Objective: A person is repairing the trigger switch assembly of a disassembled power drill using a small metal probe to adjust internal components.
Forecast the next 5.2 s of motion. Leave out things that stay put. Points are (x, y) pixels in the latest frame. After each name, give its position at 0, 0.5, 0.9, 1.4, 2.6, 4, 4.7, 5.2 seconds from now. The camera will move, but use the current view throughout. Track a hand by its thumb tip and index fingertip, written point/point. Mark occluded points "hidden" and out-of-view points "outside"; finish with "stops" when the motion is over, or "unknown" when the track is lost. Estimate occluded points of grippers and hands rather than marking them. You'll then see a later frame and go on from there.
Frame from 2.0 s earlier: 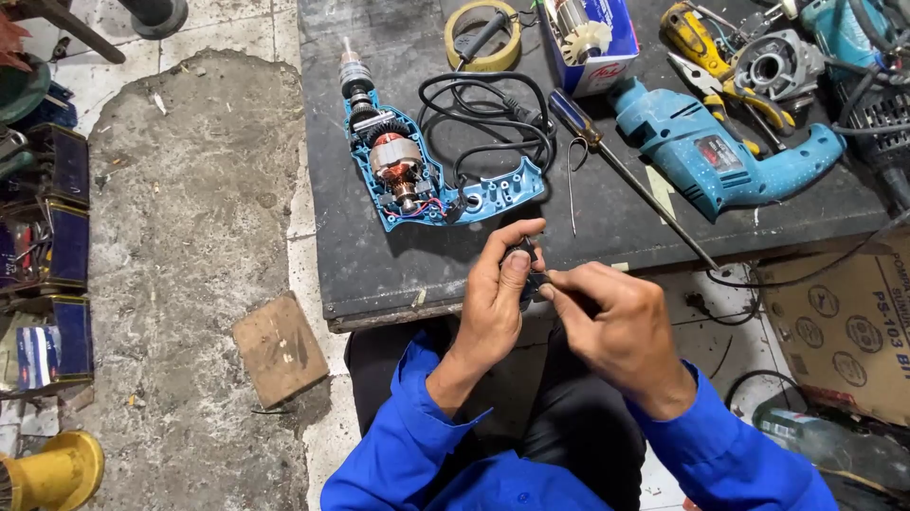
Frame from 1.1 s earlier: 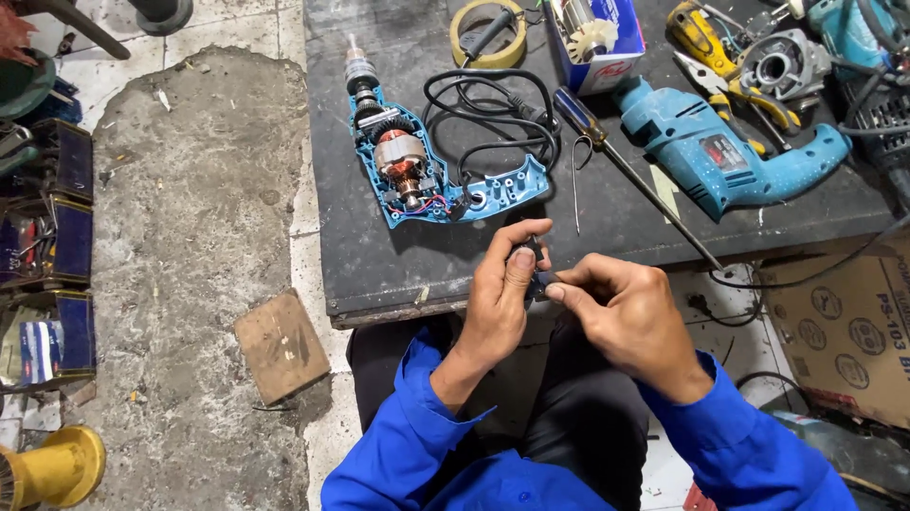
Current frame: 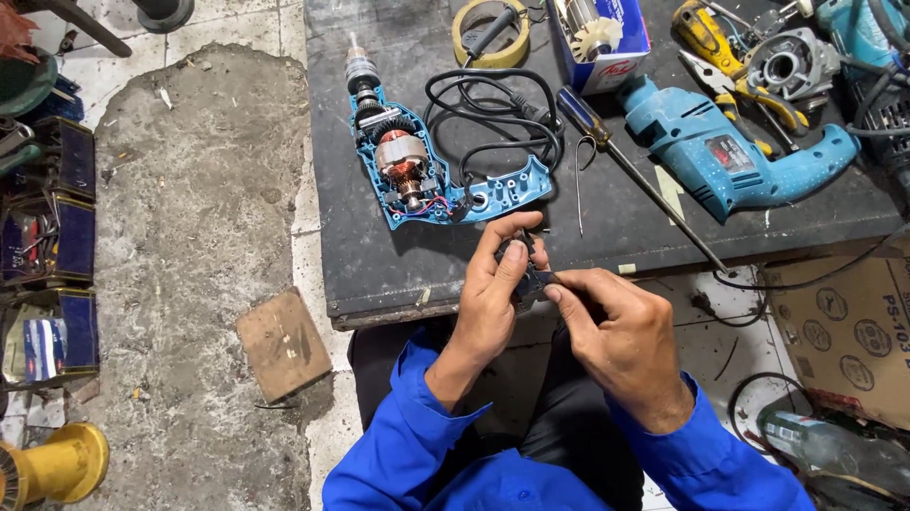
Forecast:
black trigger switch assembly: (528, 273) (531, 275) (533, 277) (533, 277) (534, 277) (520, 261) (523, 252) (527, 269)
left hand: (514, 241)/(533, 215) (526, 245)/(547, 221) (532, 247)/(553, 225) (532, 246)/(554, 224) (534, 248)/(557, 227) (535, 248)/(530, 212) (532, 244)/(540, 218) (524, 236)/(542, 218)

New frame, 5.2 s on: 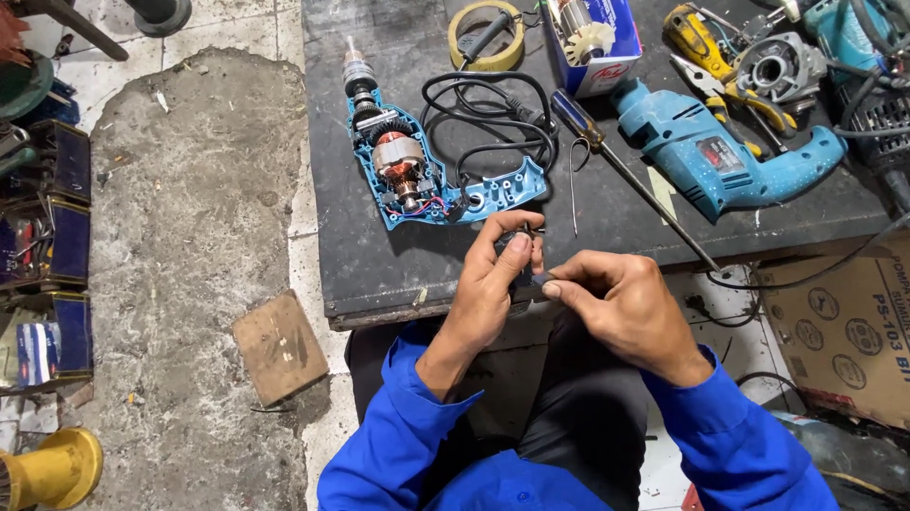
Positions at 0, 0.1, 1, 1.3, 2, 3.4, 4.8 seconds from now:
black trigger switch assembly: (523, 267) (523, 266) (523, 264) (522, 263) (519, 263) (495, 263) (503, 274)
red utility knife: (543, 280) (543, 280) (546, 281) (679, 346) (673, 327) (593, 140) (592, 146)
left hand: (520, 234)/(538, 217) (520, 235)/(537, 216) (519, 233)/(534, 214) (510, 230)/(534, 203) (511, 229)/(535, 208) (505, 282)/(477, 235) (510, 285)/(513, 252)
right hand: (554, 282)/(544, 275) (552, 286)/(542, 280) (544, 288)/(545, 286) (554, 276)/(544, 267) (549, 279)/(542, 276) (573, 207)/(550, 206) (523, 278)/(516, 260)

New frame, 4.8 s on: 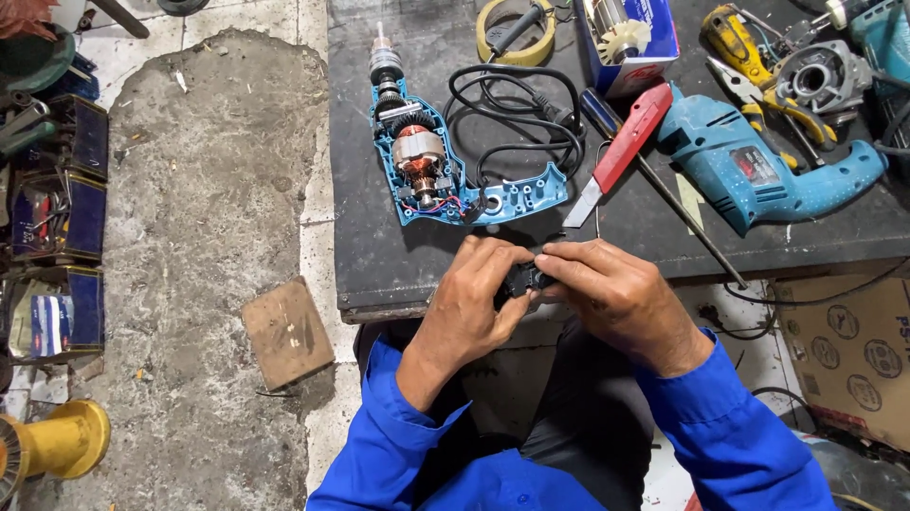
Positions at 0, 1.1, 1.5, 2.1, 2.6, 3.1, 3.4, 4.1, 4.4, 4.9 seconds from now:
black trigger switch assembly: (523, 278) (524, 279) (526, 277) (528, 276) (529, 274) (523, 265) stops
small black switch cover: hidden hidden hidden (565, 270) (575, 264) (575, 259) stops
left hand: (529, 290)/(535, 256) (528, 291)/(534, 260) (528, 292)/(532, 259) (526, 291)/(534, 258) (528, 290)/(533, 254) (522, 278)/(528, 239) stops
right hand: (544, 283)/(538, 265) (546, 284)/(543, 270) (552, 280)/(547, 273) (572, 264)/(570, 265) (585, 258)/(580, 263) (589, 249)/(582, 258) (590, 243)/(581, 252) (586, 248)/(576, 260) stops

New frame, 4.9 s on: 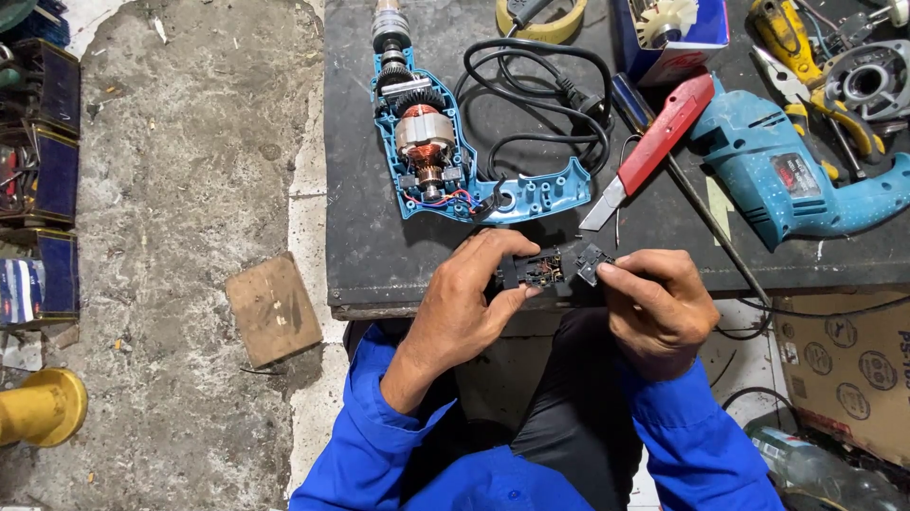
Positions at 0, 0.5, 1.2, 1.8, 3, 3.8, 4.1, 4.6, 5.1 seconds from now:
small black switch cover: (593, 264) (595, 261) (595, 269) (593, 267) (587, 245) stops
right hand: (611, 260)/(598, 271) (615, 257)/(600, 266) (613, 267)/(600, 274) (611, 259)/(598, 268) (559, 282)/(563, 259) (564, 274)/(565, 260) (558, 280)/(562, 264) (572, 267)/(568, 254) (561, 266)/(555, 252)

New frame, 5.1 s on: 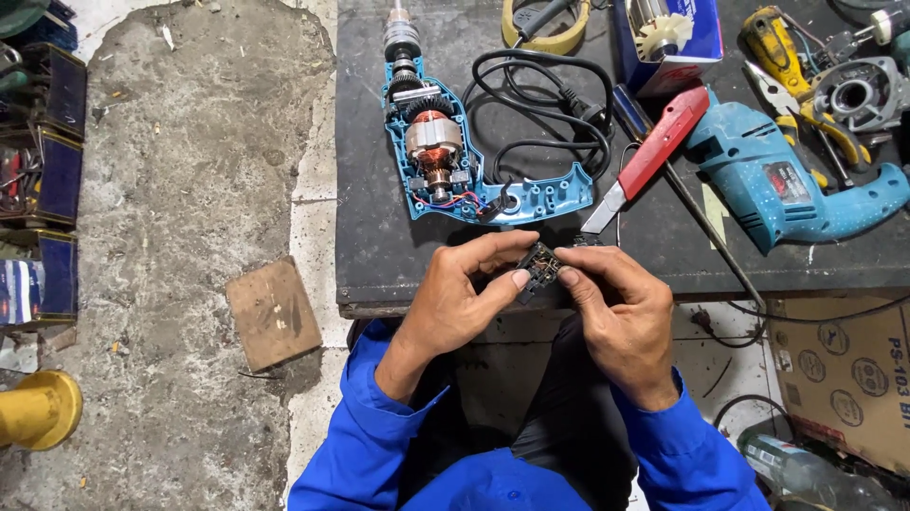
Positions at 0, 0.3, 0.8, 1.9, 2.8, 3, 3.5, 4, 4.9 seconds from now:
right hand: (564, 264)/(558, 250) (552, 266)/(542, 253) (514, 301)/(543, 221) (523, 291)/(536, 245) (514, 301)/(532, 242) (513, 302)/(530, 238) (508, 304)/(527, 237) (509, 304)/(530, 236) (514, 305)/(535, 229)

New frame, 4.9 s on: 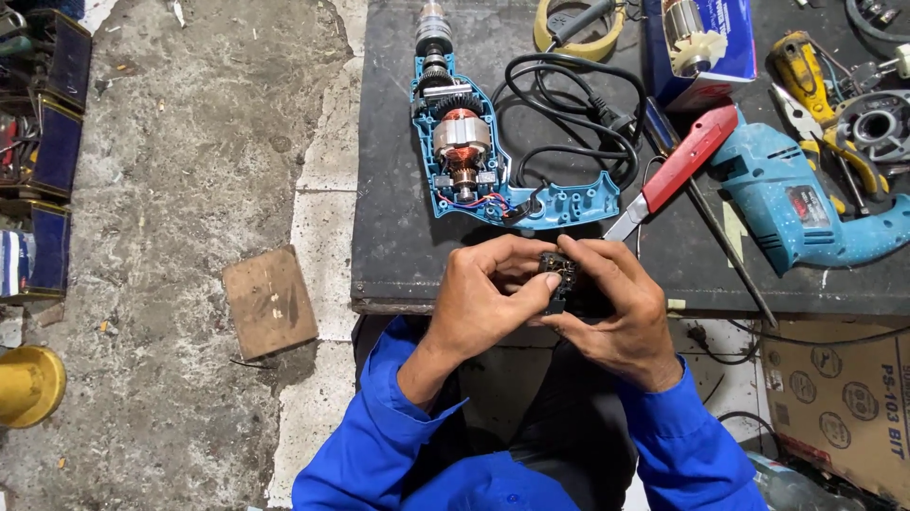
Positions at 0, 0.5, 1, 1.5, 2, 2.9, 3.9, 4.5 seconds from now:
red utility knife: (678, 170) (678, 170) (678, 170) (678, 170) (678, 170) (678, 170) (697, 167) (732, 140)
thin metal wire probe with hooked end: (638, 221) (638, 221) (638, 221) (638, 221) (638, 221) (638, 221) hidden (677, 191)
left hand: (555, 278)/(557, 245) (555, 278)/(559, 238) (549, 274)/(557, 233) (549, 272)/(557, 229) (557, 272)/(554, 236) (547, 264)/(555, 225) (547, 273)/(560, 232) (556, 281)/(558, 235)
right hand: (537, 312)/(567, 237) (541, 309)/(570, 230) (539, 306)/(573, 232) (538, 306)/(573, 232) (567, 322)/(614, 247) (662, 239)/(665, 222) (709, 225)/(710, 209) (763, 214)/(759, 207)

